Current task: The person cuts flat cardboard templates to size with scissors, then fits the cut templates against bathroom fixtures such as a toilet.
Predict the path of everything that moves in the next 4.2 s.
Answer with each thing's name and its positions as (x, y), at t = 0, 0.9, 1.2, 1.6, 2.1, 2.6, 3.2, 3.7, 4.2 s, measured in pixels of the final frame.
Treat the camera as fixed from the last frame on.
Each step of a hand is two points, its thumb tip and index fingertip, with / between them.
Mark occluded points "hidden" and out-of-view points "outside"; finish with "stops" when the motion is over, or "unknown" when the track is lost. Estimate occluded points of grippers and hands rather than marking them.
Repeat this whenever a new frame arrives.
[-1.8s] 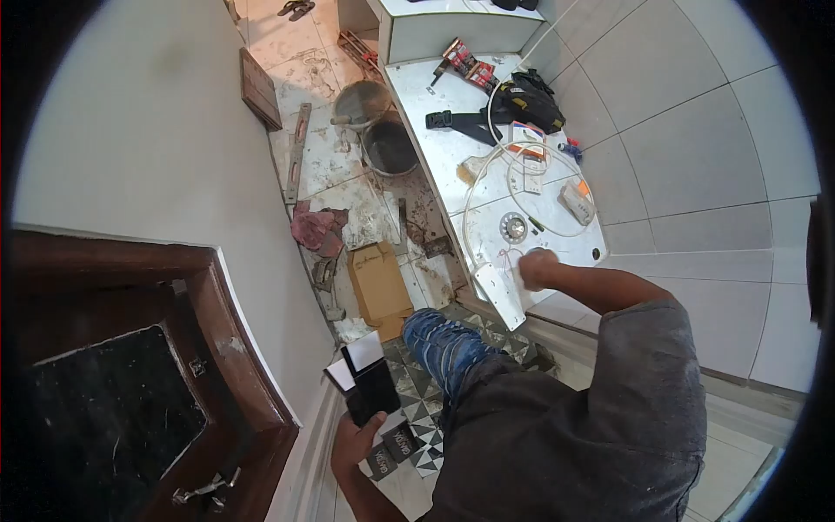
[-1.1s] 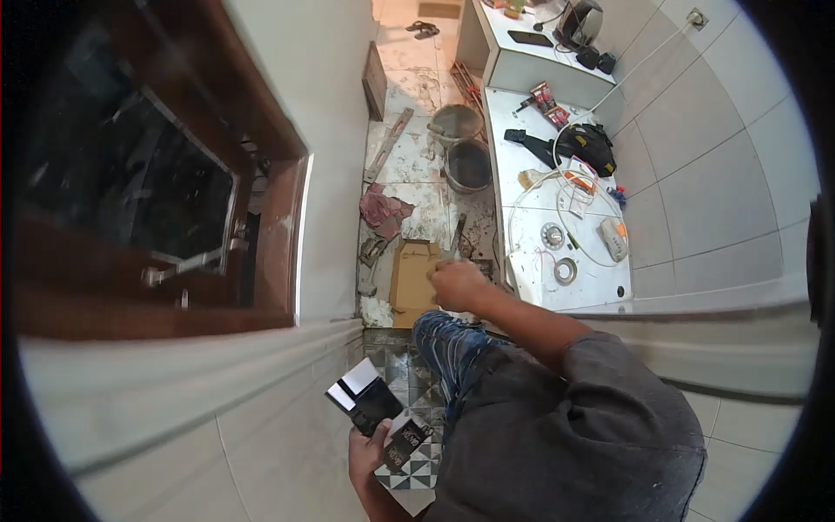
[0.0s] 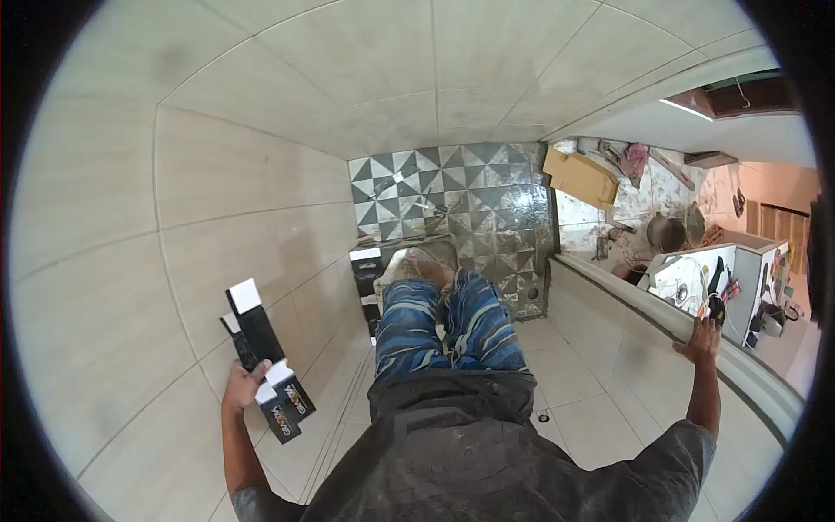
black and white cardboard template strip: (269, 355) (293, 331) (373, 203) (418, 172) (468, 208) (462, 212) (399, 223) (406, 235) (408, 212)
black and white cardboard template strip: (248, 359) (276, 336) (352, 225) (406, 194) stops
left hand: (269, 363)/(270, 360) (290, 339)/(289, 331) (368, 214)/(368, 216) (409, 172)/(409, 177) (398, 187)/(404, 197) (399, 216)/(400, 215) (420, 222)/(416, 212) (400, 233)/(398, 234) (416, 207)/(417, 202)
right hand: (675, 350)/(700, 319) (496, 343)/(507, 337) (382, 247)/(391, 235) (425, 194)/(426, 191) (472, 222)/(477, 218) (467, 225)/(470, 222) (433, 223)/(429, 217) (437, 214)/(439, 213) (434, 188)/(437, 186)

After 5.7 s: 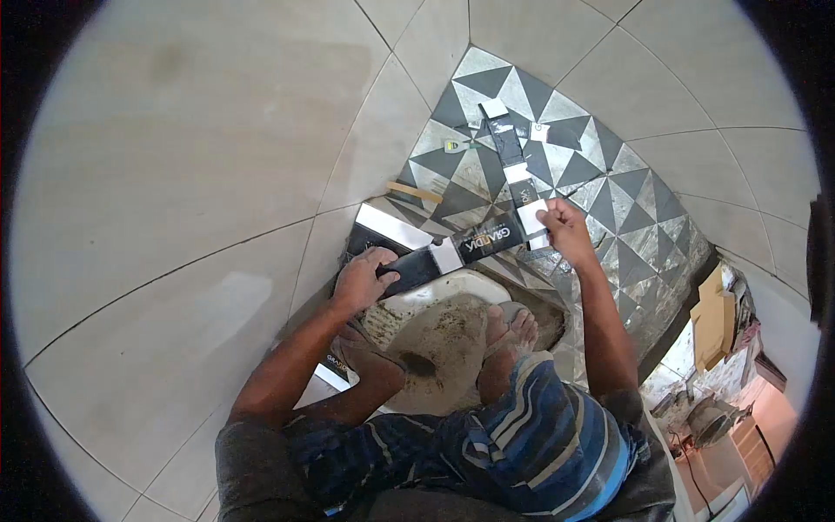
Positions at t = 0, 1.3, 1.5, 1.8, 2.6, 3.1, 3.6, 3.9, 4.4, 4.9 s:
black and white cardboard template strip: (450, 254) (491, 237) (494, 239) (496, 239) (494, 233) stops
left hand: (395, 278)/(392, 258) (429, 261)/(432, 242) (431, 264)/(430, 244) (421, 269)/(413, 250) (411, 277)/(405, 255) (411, 278)/(408, 252) (409, 278)/(405, 253) (409, 277)/(405, 253) (411, 276)/(429, 254) (413, 279)/(430, 256)
right hand: (538, 214)/(538, 214) (589, 189)/(582, 189) (593, 197)/(586, 198) (594, 198)/(586, 199) (588, 192)/(570, 192) (539, 218)/(535, 217) (498, 243)/(502, 246) stops

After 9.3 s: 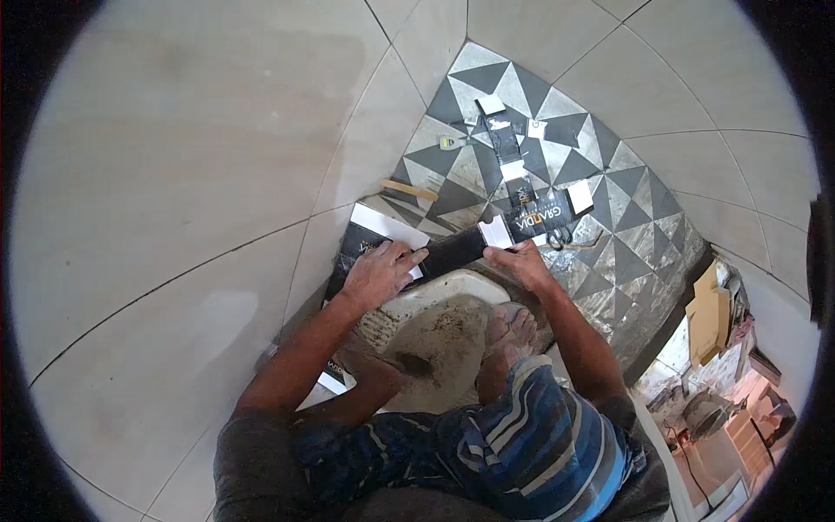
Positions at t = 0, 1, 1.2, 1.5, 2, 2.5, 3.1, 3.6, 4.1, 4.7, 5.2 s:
right hand: (488, 252)/(487, 247) (488, 254)/(490, 251) (487, 253)/(488, 247) (487, 254)/(488, 242) (487, 253)/(491, 255) (487, 253)/(490, 252) (500, 259)/(499, 256) (538, 254)/(548, 249) (544, 252)/(553, 240) (549, 244)/(561, 229) (559, 238)/(563, 233)

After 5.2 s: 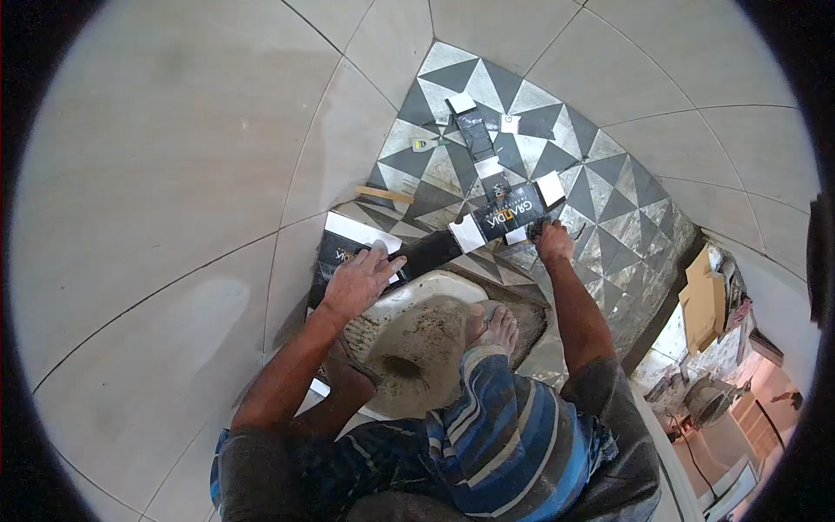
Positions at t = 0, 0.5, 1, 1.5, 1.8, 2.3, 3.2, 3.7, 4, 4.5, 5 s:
black-handled scissors: (536, 230) (525, 247) (521, 260) (563, 263) (525, 281) (472, 277) (453, 270) stops
right hand: (539, 232)/(544, 227) (535, 259)/(539, 253) (529, 280)/(537, 272) (562, 278)/(585, 253) (536, 310)/(538, 286) (497, 300)/(490, 264) (486, 293)/(473, 259) (486, 295)/(478, 260) stops

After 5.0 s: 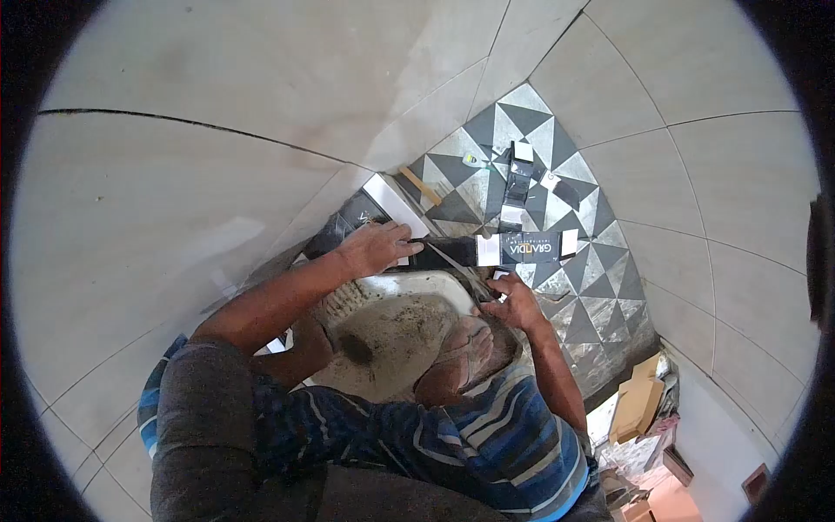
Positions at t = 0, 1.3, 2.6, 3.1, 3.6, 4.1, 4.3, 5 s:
black and white cardboard template strip: (487, 249) (519, 259) (501, 264) (458, 264) (450, 238) (417, 254) stops
black-handled scissors: (468, 274) (490, 283) (484, 282) (487, 279) (531, 271) (530, 273) (534, 258) (535, 265)
left hand: (400, 258)/(418, 249) (463, 247)/(457, 243) (461, 251)/(460, 249) (463, 264)/(463, 260) (448, 236)/(446, 231) (402, 249)/(404, 242) (404, 245)/(405, 237) (394, 245)/(388, 235)
right hand: (482, 311)/(487, 282) (499, 327)/(500, 308) (489, 323)/(486, 317) (485, 315)/(486, 314) (519, 277)/(529, 273) (528, 281)/(534, 287) (526, 270)/(531, 274) (452, 263)/(458, 261)

